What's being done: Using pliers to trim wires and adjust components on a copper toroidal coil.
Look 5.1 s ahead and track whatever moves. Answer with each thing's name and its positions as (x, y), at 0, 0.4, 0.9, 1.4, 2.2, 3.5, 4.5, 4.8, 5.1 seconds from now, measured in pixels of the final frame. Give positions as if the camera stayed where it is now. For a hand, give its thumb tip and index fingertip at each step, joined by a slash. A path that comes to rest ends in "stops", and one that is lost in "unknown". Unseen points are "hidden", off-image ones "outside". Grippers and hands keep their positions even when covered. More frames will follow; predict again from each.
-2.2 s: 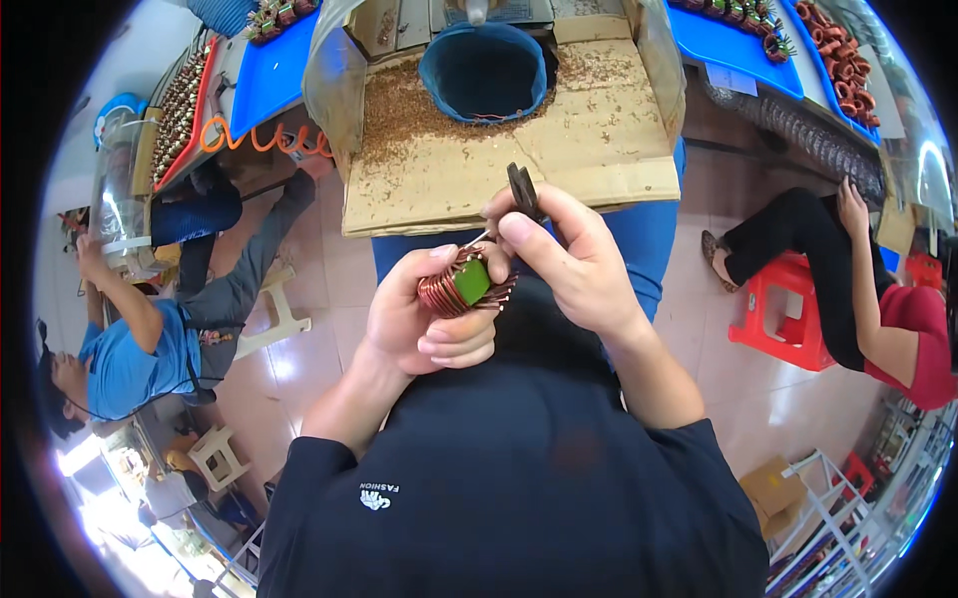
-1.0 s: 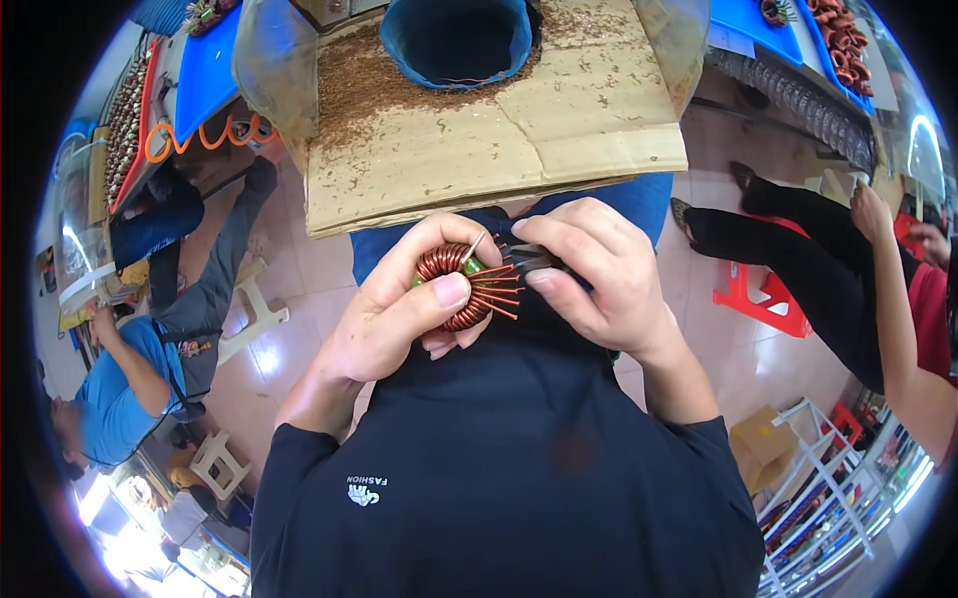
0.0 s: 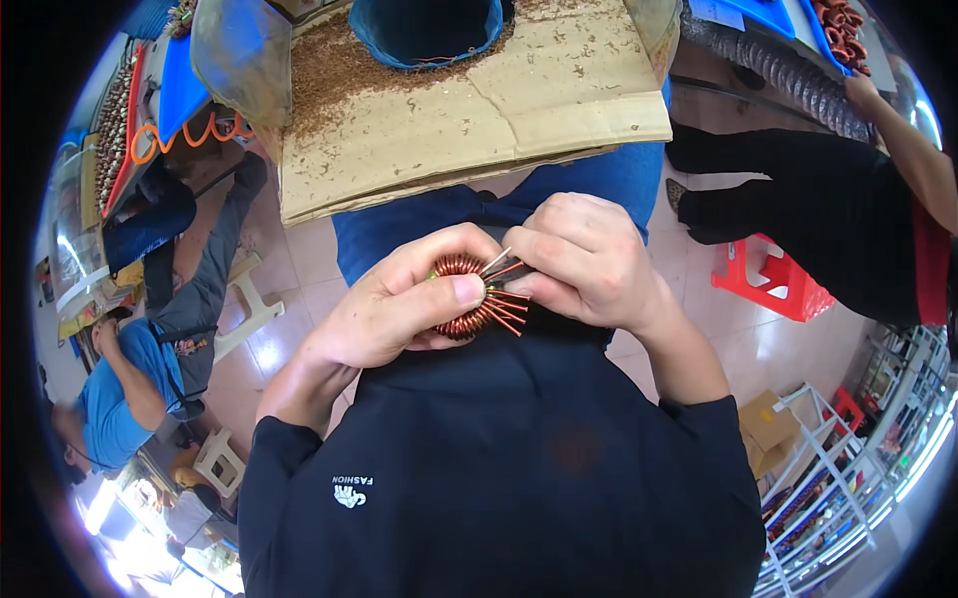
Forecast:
copper-wound toroidal coil: (460, 295) (452, 223) (445, 152) (445, 74) (430, 27) (433, 14) (426, 40) (423, 21) (418, 15)
pliers with blue handles: (527, 266) (578, 164) (519, 174) (523, 83) (501, 38) (497, 29) (499, 49) (492, 27) (488, 27)
left hand: (481, 276)/(499, 281) (455, 196)/(490, 177) (454, 141)/(466, 112) (448, 45)/(474, 37) (425, 4)/outside outside (426, 13)/(456, 3) (422, 2)/outside outside
right hand: (508, 284)/(516, 247) (573, 170)/(538, 150) (445, 211)/(478, 102) (438, 117)/(473, 24) (421, 76)/outside (418, 47)/(454, 14) (420, 76)/outside (414, 62)/outside (410, 54)/outside

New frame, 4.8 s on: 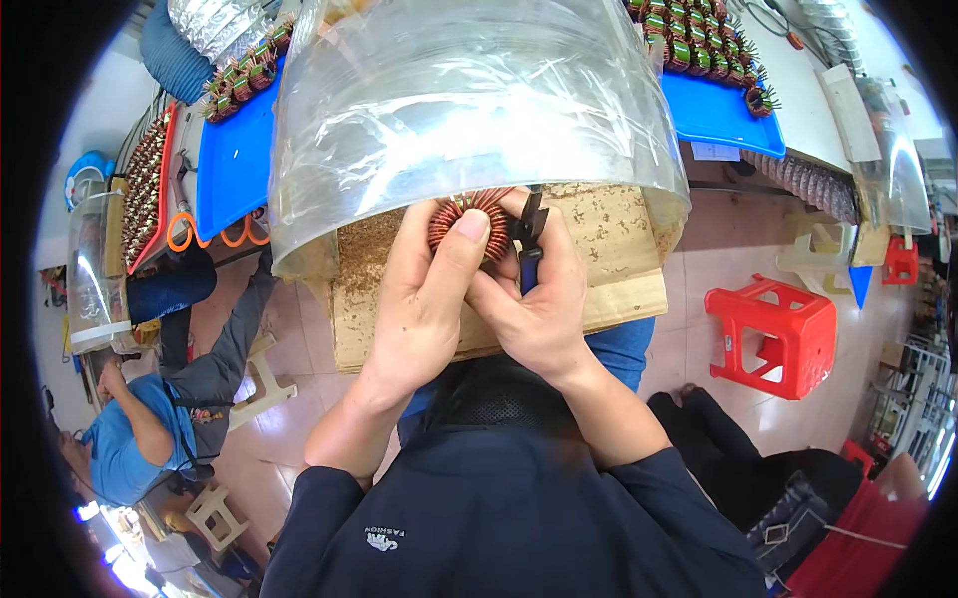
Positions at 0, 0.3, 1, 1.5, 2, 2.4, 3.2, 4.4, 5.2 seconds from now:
copper-wound toroidal coil: (470, 230) (464, 219) (465, 213) (474, 295) (458, 446) (480, 496) (509, 461) (525, 392) (469, 384)
pliers with blue handles: (528, 242) (523, 232) (523, 227) (537, 294) (534, 398) (543, 444) (619, 408) (557, 469) (545, 428)
left hand: (471, 217)/(492, 195) (470, 200)/(489, 195) (472, 196)/(488, 186) (482, 281)/(500, 259) (479, 466)/(489, 427) (501, 516)/(509, 487) (540, 480)/(535, 442) (514, 392)/(535, 377) (467, 392)/(491, 357)
right hand: (462, 268)/(498, 187) (458, 255)/(489, 186) (455, 245)/(483, 190) (465, 325)/(497, 245) (516, 409)/(523, 377) (523, 458)/(531, 433) (622, 417)/(594, 395) (562, 486)/(525, 471) (550, 443)/(531, 427)

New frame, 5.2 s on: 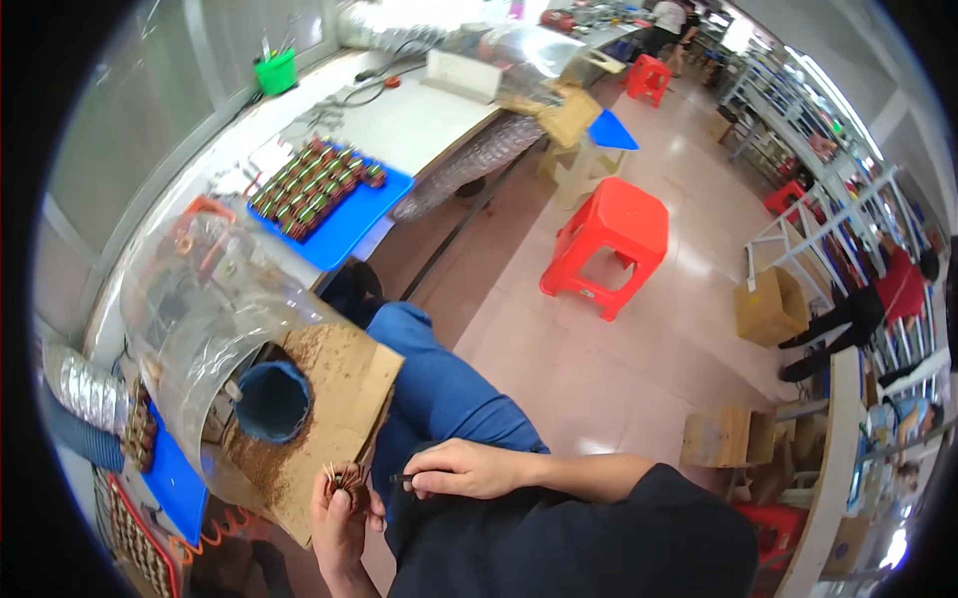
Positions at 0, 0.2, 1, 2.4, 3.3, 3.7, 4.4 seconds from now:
copper-wound toroidal coil: (346, 487) (350, 465) (336, 457) (354, 488) (354, 480) (368, 488) (332, 453)
pliers with blue handles: (415, 478) (403, 448) (385, 426) (385, 438) (388, 442) (397, 444) (373, 431)
left hand: (337, 488)/(353, 467) (334, 467)/(357, 450) (327, 448)/(348, 437) (351, 483)/(371, 471) (353, 471)/(367, 457) (364, 473)/(389, 472) (330, 451)/(331, 427)
right hand: (420, 483)/(414, 486) (401, 459)/(395, 454) (384, 435)/(380, 433) (384, 453)/(378, 434) (384, 461)/(373, 427) (396, 467)/(388, 435) (366, 465)/(339, 419)

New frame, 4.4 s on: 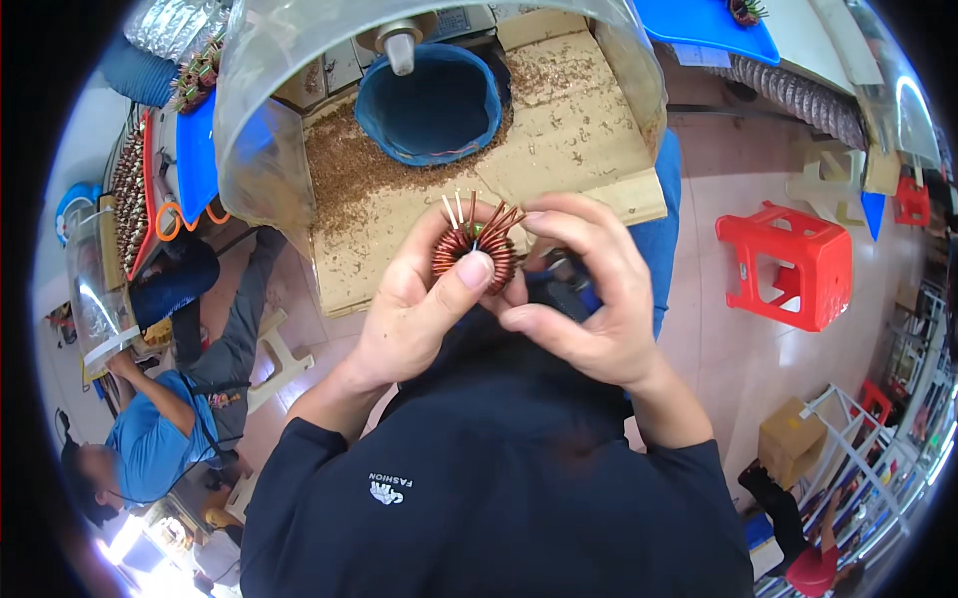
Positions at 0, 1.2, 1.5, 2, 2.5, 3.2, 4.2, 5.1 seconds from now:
copper-wound toroidal coil: (474, 259) (429, 153) (429, 148) (425, 132) (420, 123) (422, 131) (422, 252) (457, 343)
pliers with blue handles: (569, 281) (498, 163) (498, 157) (490, 136) (485, 128) (488, 138) (488, 261) (538, 312)
left hand: (483, 262)/(496, 215) (441, 152)/(450, 113) (443, 150)/(449, 108) (446, 128)/(447, 98) (440, 110)/(449, 94) (445, 123)/(447, 107) (439, 246)/(450, 207) (482, 371)/(500, 347)
right hand: (512, 309)/(533, 225) (434, 191)/(455, 106) (432, 186)/(455, 103) (429, 169)/(455, 91) (427, 158)/(448, 95) (426, 168)/(449, 99) (456, 290)/(467, 210) (516, 334)/(535, 290)

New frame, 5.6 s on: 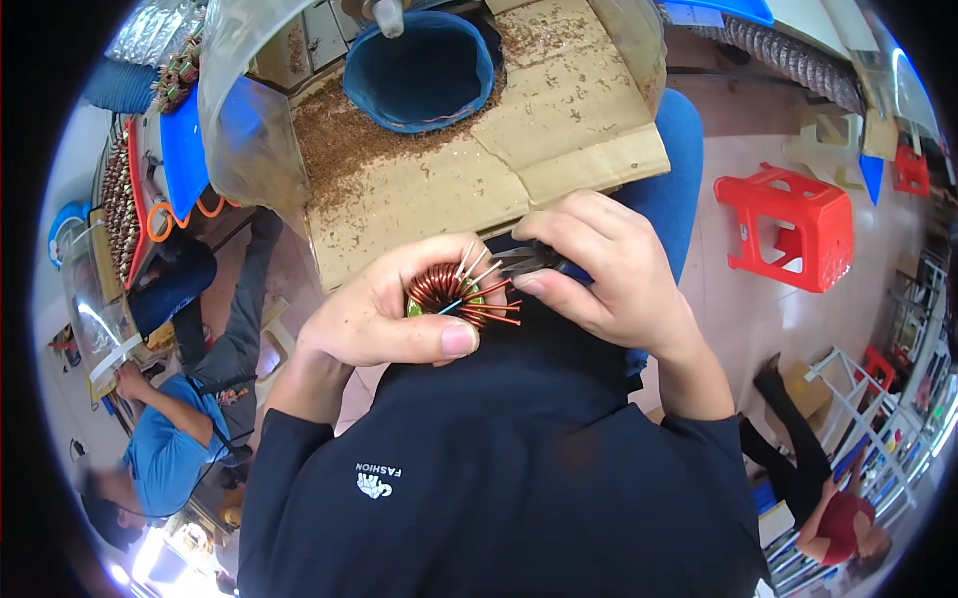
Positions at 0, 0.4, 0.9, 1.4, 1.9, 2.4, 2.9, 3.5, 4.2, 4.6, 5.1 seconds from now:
copper-wound toroidal coil: (446, 300) (447, 310) (445, 309) (444, 310) (441, 320) (443, 197) (434, 134) (425, 102) (421, 92) (415, 83) (412, 82)
pliers with blue handles: (542, 259) (534, 265) (527, 261) (519, 258) (524, 271) (521, 216) (508, 135) (498, 97) (491, 84) (483, 76) (482, 78)
left hand: (469, 339)/(490, 300) (473, 346)/(492, 312) (453, 254)/(487, 298) (441, 260)/(483, 293) (466, 316)/(486, 302) (462, 202)/(465, 147) (465, 146)/(448, 92) (454, 108)/(442, 73) (454, 86)/(441, 59) (438, 66)/(437, 49) (437, 64)/(435, 56)
right hand: (520, 284)/(538, 240) (521, 293)/(532, 252) (506, 283)/(526, 236) (491, 273)/(516, 235) (501, 289)/(520, 253) (468, 241)/(479, 153) (434, 173)/(452, 80) (421, 147)/(448, 60) (425, 135)/(443, 47) (413, 118)/(432, 53) (413, 115)/(438, 64)

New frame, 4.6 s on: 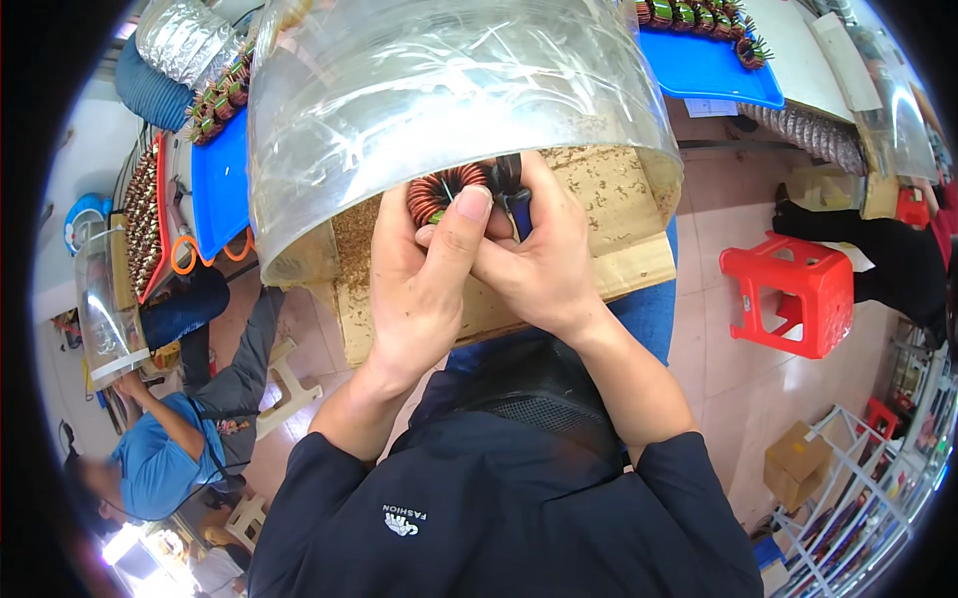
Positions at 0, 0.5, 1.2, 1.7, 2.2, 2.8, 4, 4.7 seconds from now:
copper-wound toroidal coil: (451, 197) (447, 195) (451, 208) (459, 319) (460, 407) (491, 436) (505, 385) (486, 291)
pliers with blue handles: (512, 193) (511, 194) (516, 205) (508, 324) (542, 365) (558, 388) (587, 344) (543, 303)
left hand: (474, 190)/(472, 164) (473, 186)/(469, 169) (486, 214)/(469, 171) (471, 306)/(475, 267) (482, 420)/(494, 393) (516, 460)/(522, 435) (522, 396)/(537, 358) (513, 312)/(496, 243)
right hand: (446, 231)/(465, 162) (447, 227)/(471, 173) (444, 249)/(466, 176) (475, 347)/(495, 282) (518, 390)/(540, 348) (542, 413)/(554, 371) (567, 360)/(573, 331) (481, 319)/(505, 245)

